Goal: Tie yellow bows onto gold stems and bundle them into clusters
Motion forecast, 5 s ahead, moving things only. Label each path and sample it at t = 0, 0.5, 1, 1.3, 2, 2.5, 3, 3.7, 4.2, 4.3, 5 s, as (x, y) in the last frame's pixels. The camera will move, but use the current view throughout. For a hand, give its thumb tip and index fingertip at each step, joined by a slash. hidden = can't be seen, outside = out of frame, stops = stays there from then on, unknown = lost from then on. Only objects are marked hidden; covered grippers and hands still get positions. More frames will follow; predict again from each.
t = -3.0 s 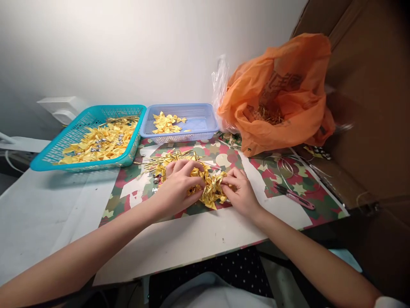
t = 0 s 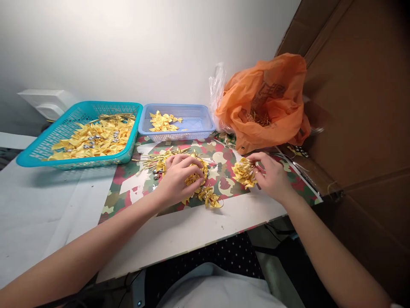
medium cluster of yellow bows: (245, 173) (239, 167) (230, 166) (220, 162) (218, 163) stops
left hand: (202, 176)/(201, 181) (214, 161)/(215, 159) (210, 158)/(207, 161) (208, 154)/(207, 157) (209, 156)/(208, 159) (210, 157)/(209, 159) (209, 156)/(208, 159) (210, 156)/(208, 160) stops
right hand: (256, 169)/(246, 160) (246, 162)/(242, 156) (232, 161)/(227, 153) (223, 157)/(217, 150) (221, 156)/(227, 156) (218, 160)/(218, 159) (220, 159)/(220, 160) (218, 159)/(218, 160) (219, 161)/(220, 163) (218, 162)/(220, 164) (220, 160)/(217, 161)

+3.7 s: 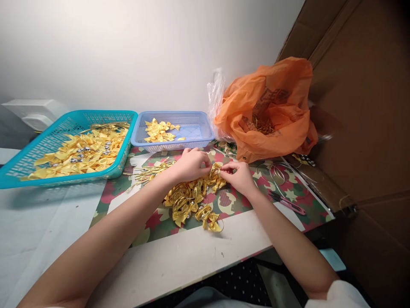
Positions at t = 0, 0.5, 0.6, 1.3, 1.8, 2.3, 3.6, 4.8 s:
large bunch of yellow bows: (186, 198) (186, 198) (186, 198) (186, 198) (186, 198) (188, 202) hidden (193, 185)
left hand: (209, 168)/(207, 172) (208, 169)/(206, 173) (208, 170)/(206, 174) (211, 172)/(208, 175) (200, 200)/(202, 200) (199, 195)/(198, 202) unknown
right hand: (218, 172)/(217, 172) (219, 174)/(220, 176) (218, 175)/(220, 177) (220, 173)/(217, 174) (223, 171)/(222, 172) (223, 169)/(224, 172) (224, 170)/(225, 172) (227, 127)/(230, 133)

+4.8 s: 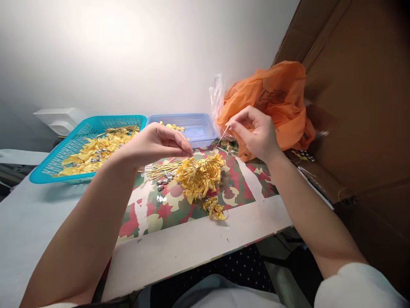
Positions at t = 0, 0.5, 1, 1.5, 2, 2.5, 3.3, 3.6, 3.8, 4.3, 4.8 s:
large bunch of yellow bows: (201, 175) (195, 173) (194, 175) (196, 176) (193, 181) (197, 180) stops
small cluster of yellow bows: (215, 209) (215, 209) (215, 209) (213, 208) (217, 185) (213, 174) (211, 171) (212, 172) (212, 173) (210, 172) hidden
left hand: (191, 155)/(187, 155) (199, 142)/(202, 136) (207, 146)/(206, 150) (209, 150)/(208, 152) (210, 159)/(210, 162) (209, 159)/(210, 164) (208, 157)/(208, 166) (207, 157)/(207, 167) (206, 156)/(207, 165) (202, 156)/(206, 164) (203, 156)/(207, 161)
right hand: (228, 125)/(231, 130) (207, 126)/(210, 131) (220, 180)/(220, 175) (219, 206)/(211, 197) (223, 175)/(219, 178) (212, 160)/(208, 159) (214, 153)/(222, 155) (209, 153)/(216, 164) (209, 156)/(209, 157) (209, 158)/(207, 156) (211, 155)/(210, 158)

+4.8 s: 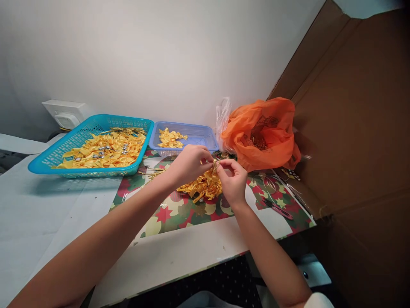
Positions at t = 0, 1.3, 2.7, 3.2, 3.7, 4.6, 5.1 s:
large bunch of yellow bows: (203, 186) (202, 171) (203, 173) (204, 177) (205, 178) (205, 175) (209, 170)
single yellow bow: hidden (199, 196) hidden (230, 149) (215, 167) hidden hidden
left hand: (210, 163)/(212, 168) (188, 134)/(191, 131) (212, 148)/(210, 154) (215, 156)/(212, 161) (215, 160)/(212, 167) (201, 139)/(204, 136) (195, 128)/(198, 126)
right hand: (217, 164)/(216, 166) (253, 139)/(253, 143) (194, 202)/(194, 203) (232, 151)/(231, 155) (218, 157)/(219, 157) (243, 136)/(246, 140) (249, 120)/(248, 125)

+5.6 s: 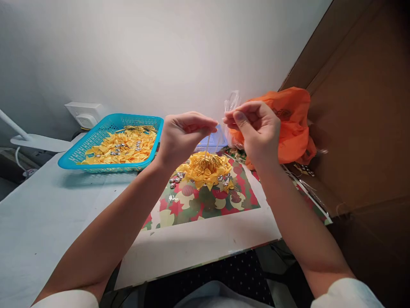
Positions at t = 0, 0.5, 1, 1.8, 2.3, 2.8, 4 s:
large bunch of yellow bows: (207, 170) (199, 168) (166, 163) (185, 167) (197, 167) (197, 174) (199, 180)
single yellow bow with bell: hidden (229, 186) (229, 186) (233, 188) (232, 190) (240, 191) (223, 159)
left hand: (213, 128)/(217, 127) (217, 128)/(214, 123) (179, 98)/(174, 93) (201, 123)/(201, 122) (203, 128)/(203, 126) (214, 141)/(213, 141) (217, 157)/(222, 162)
right hand: (234, 110)/(236, 113) (207, 101)/(205, 108) (208, 171)/(209, 165) (235, 196)/(234, 185) (232, 208)/(237, 201) (240, 179)/(242, 184) (220, 170)/(217, 162)

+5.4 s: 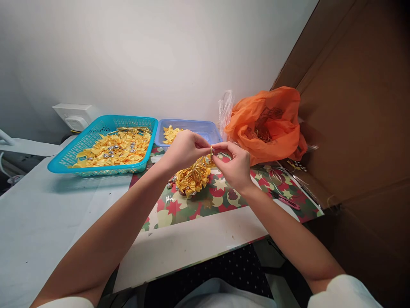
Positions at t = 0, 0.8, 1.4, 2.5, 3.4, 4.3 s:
single yellow bow with bell: (210, 157) (215, 159) (217, 162) (213, 163) (209, 163) hidden
right hand: (214, 155)/(211, 149) (215, 151)/(220, 147) (216, 148)/(222, 145) (212, 152)/(214, 151) (214, 151)/(214, 151) (209, 165)/(211, 167)

